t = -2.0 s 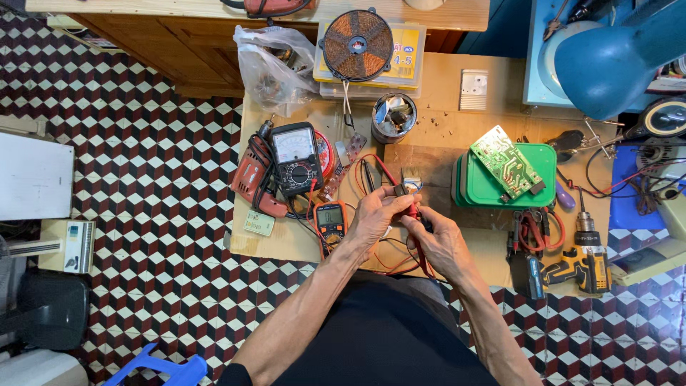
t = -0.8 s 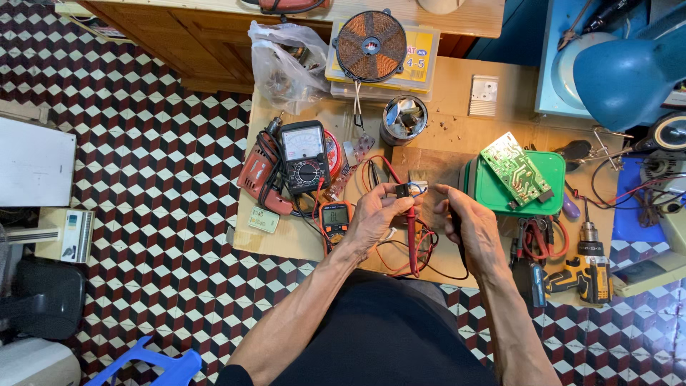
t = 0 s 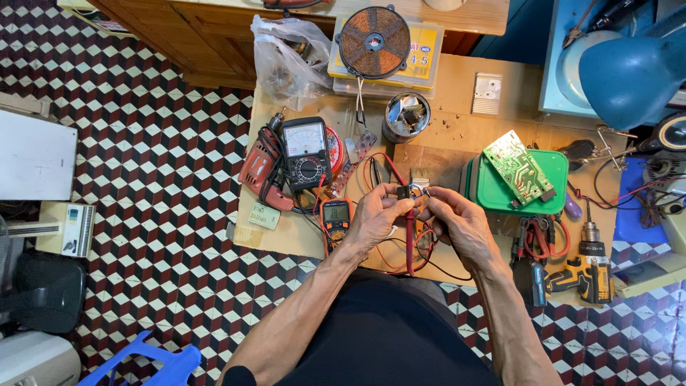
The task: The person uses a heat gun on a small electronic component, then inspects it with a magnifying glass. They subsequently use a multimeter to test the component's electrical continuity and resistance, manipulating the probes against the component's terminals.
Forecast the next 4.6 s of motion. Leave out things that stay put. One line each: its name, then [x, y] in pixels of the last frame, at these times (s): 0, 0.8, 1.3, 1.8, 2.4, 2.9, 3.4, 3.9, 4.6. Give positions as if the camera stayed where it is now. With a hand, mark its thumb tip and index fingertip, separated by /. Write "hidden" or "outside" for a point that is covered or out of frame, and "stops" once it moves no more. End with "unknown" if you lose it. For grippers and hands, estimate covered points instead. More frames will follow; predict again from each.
small black component with blue wires: [406, 192] [405, 192] [393, 198] [380, 199] [377, 198] [378, 197] [379, 193] stops
red multimeter probe: [409, 237] [408, 238] [400, 241] [391, 241] [387, 239] [389, 240] [396, 237] [398, 235] [402, 233]
black multimeter probe: [445, 222] [440, 224] [428, 225] [416, 222] [414, 222] [414, 221] [414, 226] [416, 225] hidden
left hand: [409, 201]/[405, 192] [407, 200]/[404, 192] [397, 206]/[392, 197] [384, 208]/[379, 198] [380, 206]/[376, 197] [381, 205]/[377, 197] [382, 202]/[380, 192] [384, 198]/[381, 187] [376, 195]/[382, 189]
right hand: [434, 200]/[425, 191] [436, 202]/[425, 191] [423, 201]/[410, 196] [410, 202]/[399, 198] [407, 199]/[396, 203] [410, 197]/[397, 195] [393, 223]/[396, 226] [396, 219]/[397, 223] [401, 219]/[398, 222]

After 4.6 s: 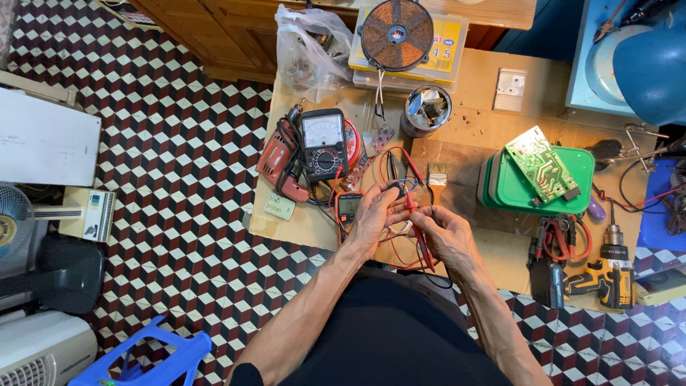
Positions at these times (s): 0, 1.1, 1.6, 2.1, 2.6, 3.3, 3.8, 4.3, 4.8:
left hand: [393, 189]/[399, 184] [401, 192]/[401, 188] [402, 195]/[401, 189] [409, 198]/[406, 190] [410, 199]/[408, 192] [410, 199]/[409, 193] [411, 199]/[410, 193] [412, 200]/[411, 195] [403, 192]/[403, 187]
right hand: [418, 214]/[414, 217] [414, 213]/[409, 215] [443, 207]/[432, 196] [430, 209]/[430, 192] [431, 206]/[431, 194] [431, 205]/[432, 194] [431, 205]/[433, 194] [433, 204]/[433, 194] [432, 208]/[427, 205]

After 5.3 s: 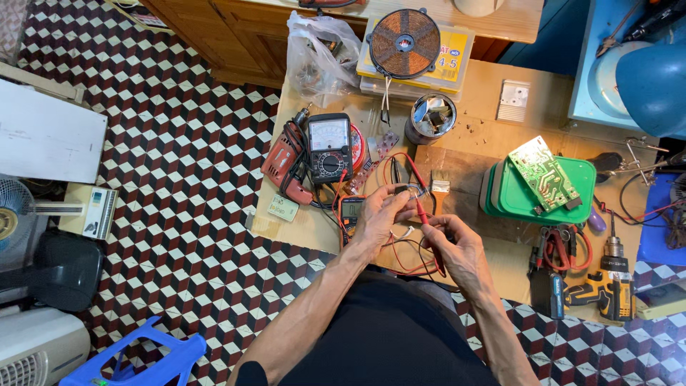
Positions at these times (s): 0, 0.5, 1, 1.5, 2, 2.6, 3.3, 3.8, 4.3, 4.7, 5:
small black component with blue wires: [404, 191] [401, 186] [400, 185] [400, 184] [407, 181] [424, 193] [444, 188] [454, 194] [456, 193] [443, 189] [443, 192]
red multimeter probe: [429, 232] [434, 215] [429, 218] [432, 220] [425, 235] [445, 205] [460, 207] [468, 205] [473, 208] [449, 227] [437, 227]
left hand: [404, 195]/[407, 190] [398, 186]/[399, 173] [395, 184]/[398, 174] [395, 183]/[398, 177] [399, 186]/[403, 168] [412, 196]/[413, 193] [424, 202]/[429, 198] [431, 206]/[431, 204] [440, 208]/[440, 205] [428, 201]/[432, 201] [426, 203]/[431, 203]
right hand: [428, 229]/[426, 227] [438, 221]/[435, 218] [434, 224]/[429, 217] [437, 224]/[431, 223] [427, 230]/[421, 228] [433, 200]/[431, 206] [450, 198]/[450, 208] [453, 200]/[452, 210] [459, 203]/[457, 206] [440, 224]/[442, 210] [430, 230]/[431, 216]

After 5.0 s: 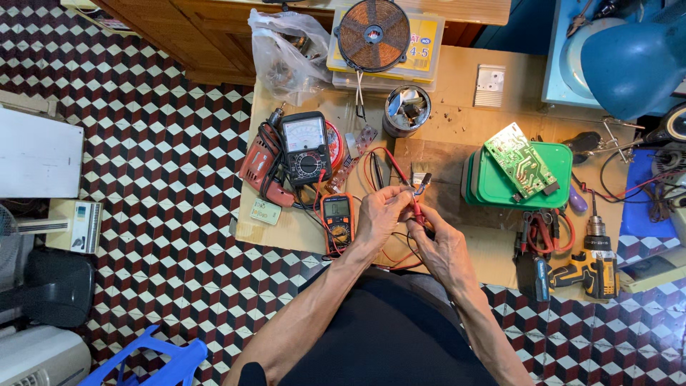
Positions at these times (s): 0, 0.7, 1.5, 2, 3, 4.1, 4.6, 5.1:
small black component with blue wires: [424, 181] [424, 182] [422, 195] [417, 196] stops
black multimeter probe: hidden hidden [441, 240] [438, 242] [425, 220] stops
left hand: [408, 194]/[414, 193] [412, 198]/[413, 195] [403, 203]/[401, 197] [399, 205]/[398, 197] [400, 205]/[399, 196] [397, 206]/[395, 197] stops
right hand: [413, 222]/[414, 207] [407, 223]/[411, 206] [440, 216]/[430, 203] [432, 218]/[435, 194] [420, 215]/[424, 193] stops

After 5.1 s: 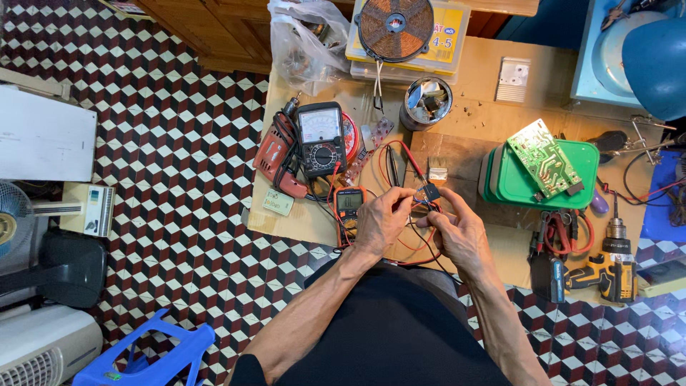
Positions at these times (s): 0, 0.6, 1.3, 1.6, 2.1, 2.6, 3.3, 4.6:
small black component with blue wires: [430, 193] [427, 195] [425, 195] [426, 203] [442, 201] [488, 192] [543, 171] [504, 185]
black multimeter probe: [437, 216] [434, 216] [441, 233] [449, 200] [470, 207] [520, 202] [548, 182] [511, 196]
left hand: [410, 198]/[411, 192] [408, 199]/[409, 193] [405, 200]/[407, 195] [409, 205]/[410, 198] [418, 209]/[422, 195] [467, 189]/[467, 183] [510, 173]/[510, 167] [481, 188]/[479, 183]
right hand: [432, 213]/[435, 190] [431, 214]/[437, 193] [433, 212]/[433, 193] [436, 198]/[433, 202] [452, 195]/[448, 197] [503, 190]/[495, 190] [547, 181]/[543, 169] [508, 196]/[507, 182]

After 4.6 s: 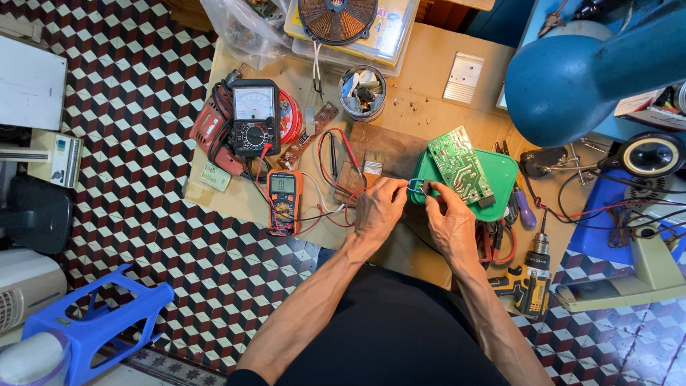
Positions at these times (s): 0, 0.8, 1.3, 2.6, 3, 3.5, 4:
red multimeter probe: hidden hidden hidden [394, 214] [395, 220] [406, 233] [435, 206]
black multimeter probe: [433, 199] hidden hidden [431, 211] [404, 221] [399, 209] [360, 189]
left hand: [404, 188]/[404, 182] [403, 189]/[403, 184] [405, 192]/[404, 187] [393, 199]/[391, 195] [391, 205]/[389, 206] [396, 202]/[403, 206] [371, 179]/[373, 176]
right hand: [429, 199]/[433, 185] [429, 197]/[435, 184] [431, 199]/[435, 186] [426, 207]/[430, 203] [391, 229]/[397, 210] [408, 221]/[406, 213] [434, 209]/[427, 200]

